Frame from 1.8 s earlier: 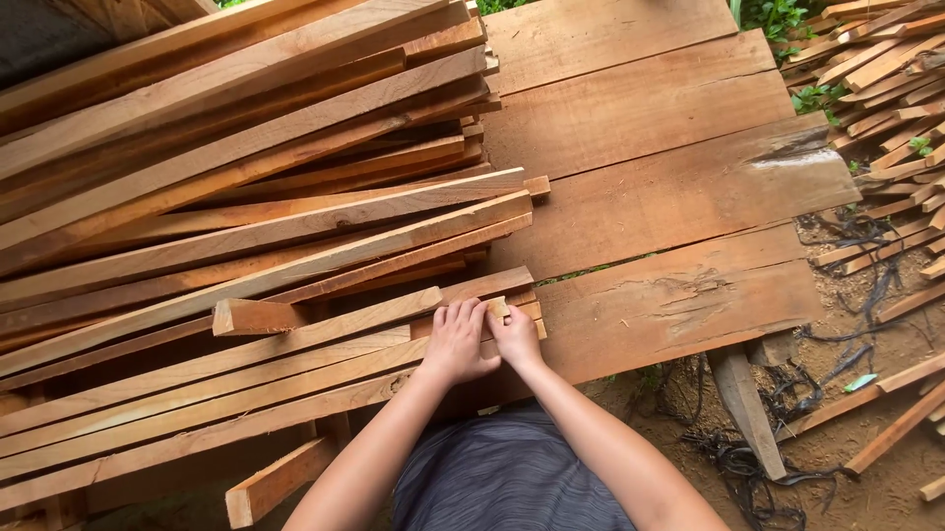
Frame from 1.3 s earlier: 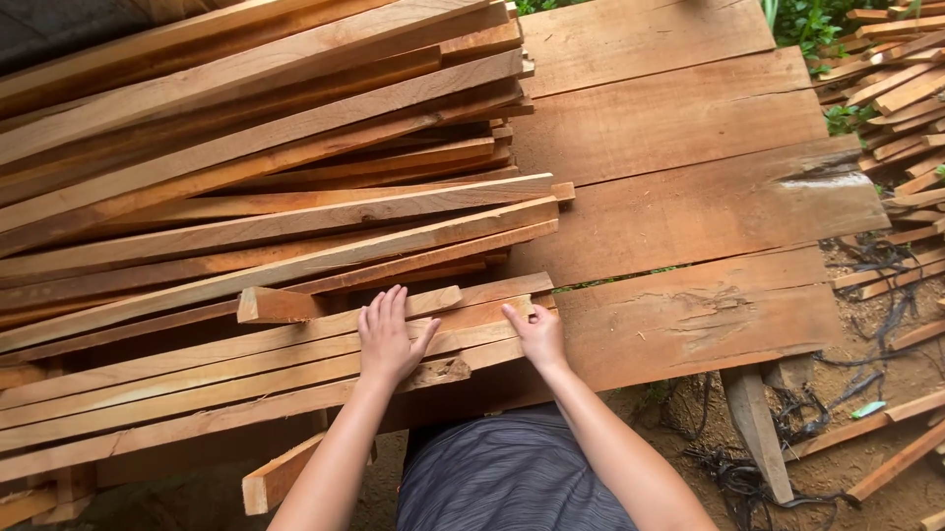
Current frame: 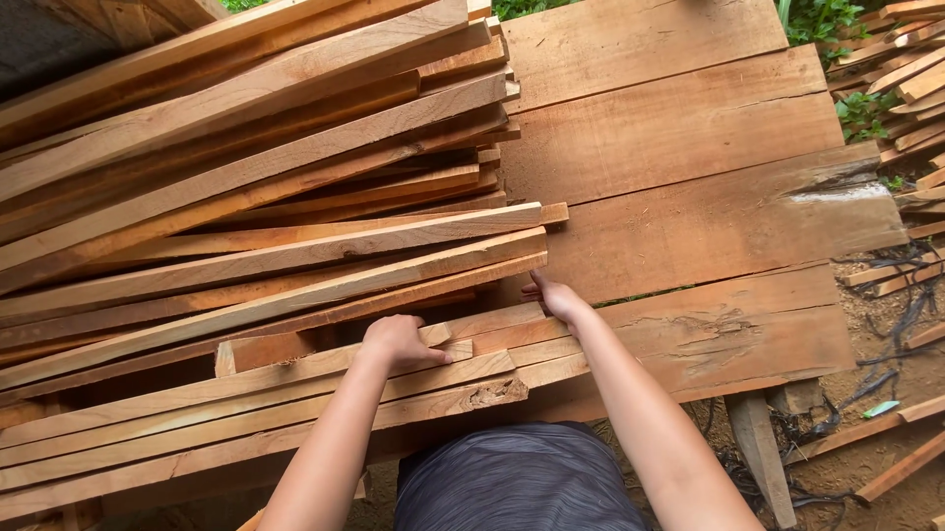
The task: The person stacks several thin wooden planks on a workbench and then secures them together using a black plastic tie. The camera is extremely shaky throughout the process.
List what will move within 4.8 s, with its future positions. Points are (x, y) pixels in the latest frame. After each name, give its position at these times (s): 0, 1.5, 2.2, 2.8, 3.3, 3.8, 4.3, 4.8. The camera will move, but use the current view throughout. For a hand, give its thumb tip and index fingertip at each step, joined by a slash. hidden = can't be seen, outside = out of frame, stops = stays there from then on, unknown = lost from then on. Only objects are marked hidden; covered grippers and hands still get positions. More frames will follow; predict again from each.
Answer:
long light wooden plank: (303, 432) (303, 432) (303, 432) (303, 432) (302, 433) (289, 439) stops
left hand: (451, 364)/(418, 337) (452, 359)/(424, 322) stops
right hand: (532, 268)/(522, 289) (559, 289)/(539, 305) (547, 293)/(539, 298) (558, 282)/(539, 294) (553, 309)/(542, 319) (550, 314)/(532, 323) (551, 299)/(535, 305) (546, 298)/(539, 305)

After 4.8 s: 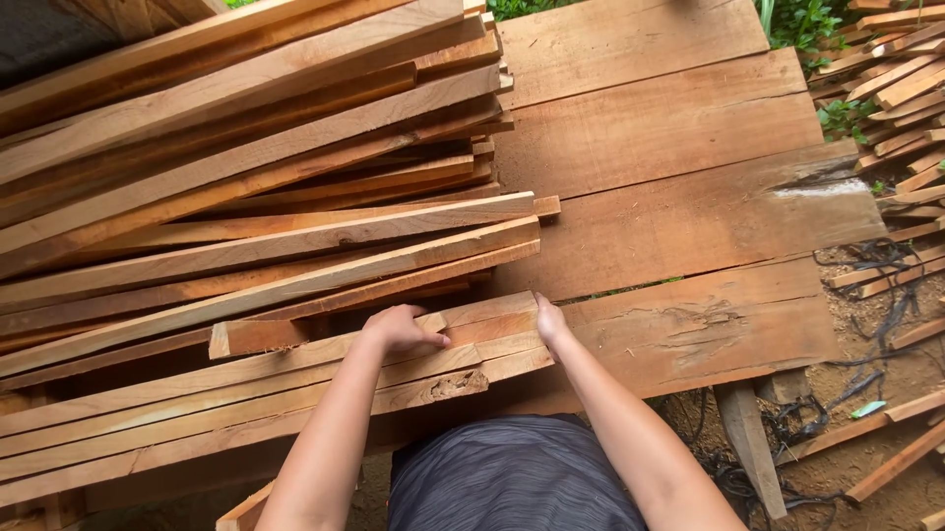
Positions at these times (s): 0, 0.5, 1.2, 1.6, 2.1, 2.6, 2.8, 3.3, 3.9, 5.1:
long tan wooden plank: (222, 375) (217, 374) (274, 360) (280, 361) (266, 363) (251, 345) stops
wooden plank with a rough knotted end: (236, 435) (236, 435) (236, 435) (236, 435) (236, 435) (236, 435) (236, 435) (236, 435) (236, 435) (219, 417)
long light wooden plank: (273, 426) (252, 422) stops
left hand: (448, 346)/(421, 310) (423, 334)/(411, 311) (540, 308)/(528, 288) (501, 335)/(484, 301) (501, 336)/(484, 300) (463, 315)/(450, 290) (402, 332)/(391, 309) (285, 396)/(282, 371) (289, 431)/(268, 380) (281, 436)/(263, 374)
right hand: (539, 294)/(532, 302) (541, 279)/(518, 286) (563, 254)/(534, 267) (547, 246)/(521, 270) (528, 275)/(513, 274) (533, 264)/(543, 255) (470, 330)/(485, 303) (340, 422)/(351, 368) (352, 422)/(357, 364) (357, 425)/(343, 353)

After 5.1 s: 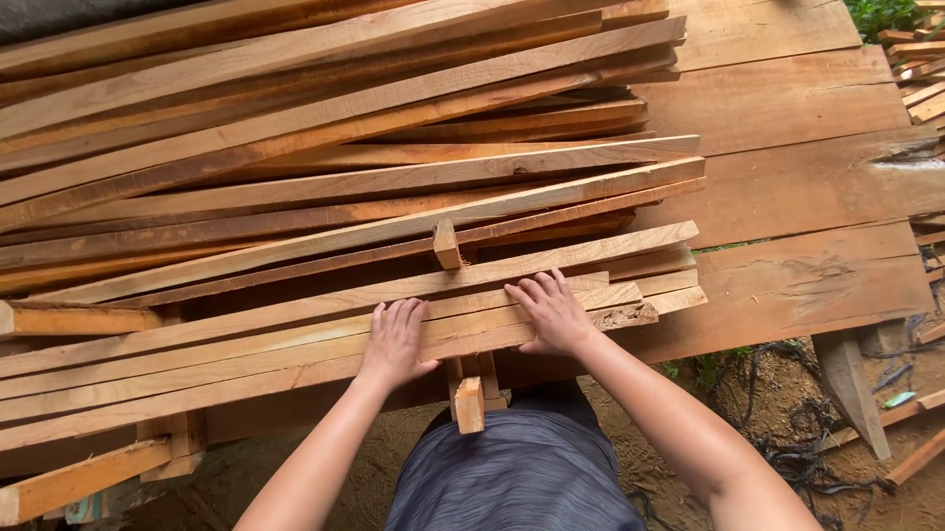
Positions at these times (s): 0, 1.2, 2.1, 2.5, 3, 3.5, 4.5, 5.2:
long pale wooden plank: (281, 336) (281, 336) (296, 334) (320, 340) (364, 328) (355, 328) (348, 323) (348, 323)
long yellowish wooden plank: (295, 354) (293, 352) (314, 350) (341, 355) (387, 343) (377, 343) (355, 343) (380, 346)
wooden plank with a rough knotted end: (303, 375) (301, 373) (328, 373) (353, 374) (398, 365) (389, 365) (372, 368) (391, 367)
left hand: (435, 366)/(420, 303) (437, 368)/(421, 298) (457, 361)/(449, 292) (508, 353)/(514, 283) (573, 340)/(589, 274) (536, 313)/(532, 288) (378, 382)/(370, 350) (385, 378)/(368, 322)
right hand: (519, 352)/(508, 281) (515, 354)/(507, 281) (545, 341)/(528, 288) (600, 332)/(584, 285) (668, 318)/(663, 278) (569, 346)/(564, 302) (492, 352)/(485, 322) (494, 354)/(478, 294)

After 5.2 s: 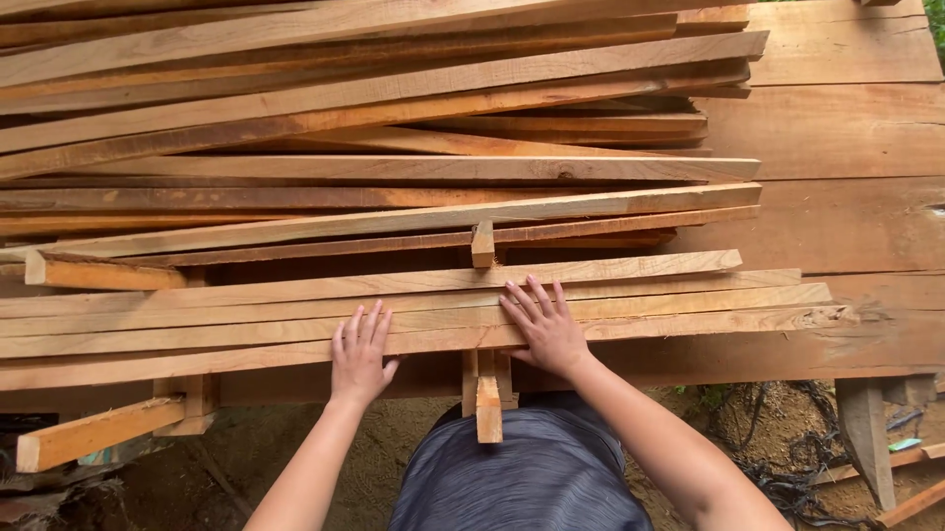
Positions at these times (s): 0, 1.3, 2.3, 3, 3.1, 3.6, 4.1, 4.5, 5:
long pale wooden plank: (362, 305) (362, 305) (470, 294) (444, 298) (361, 305) stops
long yellowish wooden plank: (376, 323) (376, 323) (376, 323) (376, 323) (376, 323) (454, 320) (443, 319) (443, 320) (358, 322)
left hand: (398, 366)/(387, 309) (623, 346)/(613, 269) (637, 345)/(628, 262) (631, 345)/(621, 265) (632, 345)/(623, 265) (628, 342)/(623, 261) (630, 345)/(622, 264) (634, 342)/(624, 263) (639, 340)/(626, 261)
right hand: (510, 358)/(503, 295) (718, 285)/(755, 260) (748, 209)/(711, 242) (703, 228)/(669, 238) (730, 213)/(697, 233) (748, 233)/(720, 258) (702, 244)/(690, 258) (694, 249)/(667, 261) (808, 244)/(784, 254)

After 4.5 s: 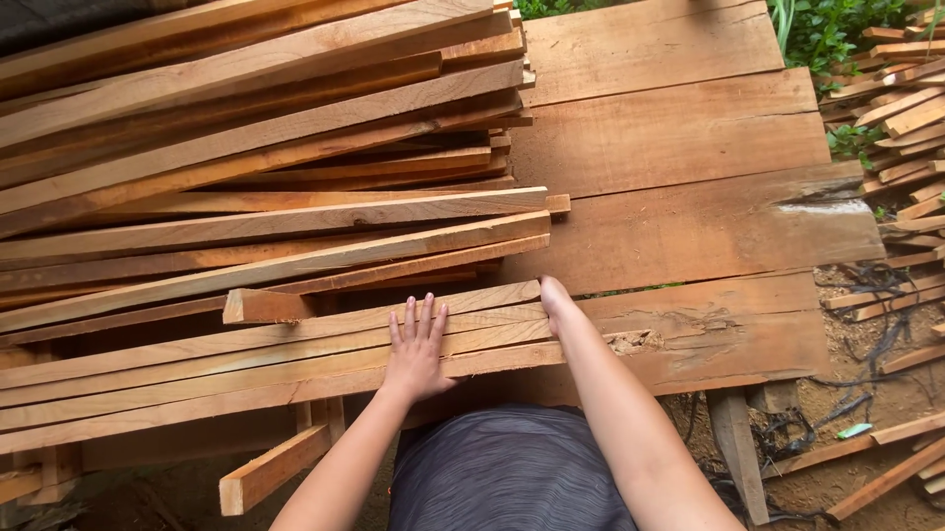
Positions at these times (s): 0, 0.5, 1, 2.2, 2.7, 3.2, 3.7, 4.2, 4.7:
wooden plank with a rough knotted end: (314, 388) (314, 388) (296, 385) (279, 388) (229, 418) stops
left hand: (458, 380)/(439, 303) (461, 379)/(439, 302) (456, 377)/(440, 298) (449, 378)/(439, 299) (436, 350)/(433, 296) (294, 394)/(287, 326) (279, 398)/(256, 349) (227, 416)/(198, 363) (162, 427)/(134, 367)
right hand: (537, 274)/(520, 287) (629, 265)/(620, 273) (592, 280)/(574, 291) (538, 283)/(544, 286) (413, 367)/(420, 326) (407, 389)/(403, 347) (358, 385)/(378, 327) (299, 389)/(321, 342) (179, 427)/(164, 361)

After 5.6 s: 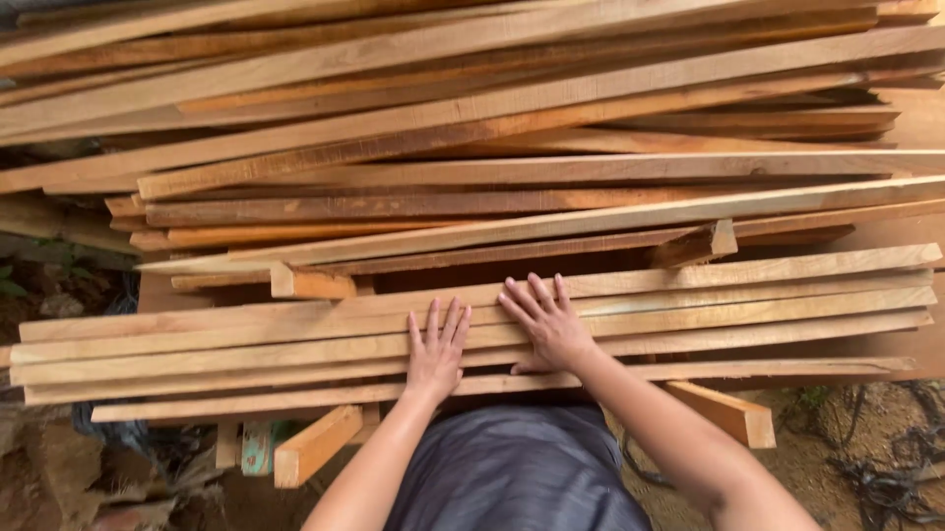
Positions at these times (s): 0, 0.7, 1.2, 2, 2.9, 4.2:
wooden plank with a rough knotted end: (495, 383) (495, 383) (490, 378) (493, 371) (487, 360) (494, 361)
left hand: (458, 365)/(467, 308) (464, 367)/(455, 303) (455, 377)/(449, 356) (447, 404)/(431, 370) (436, 386)/(427, 338) (435, 383)/(451, 318)
right hand: (515, 363)/(502, 286) (469, 318)/(493, 298) (503, 399)/(508, 373) (547, 387)/(541, 366) (543, 379)/(538, 353) (532, 375)/(524, 307)

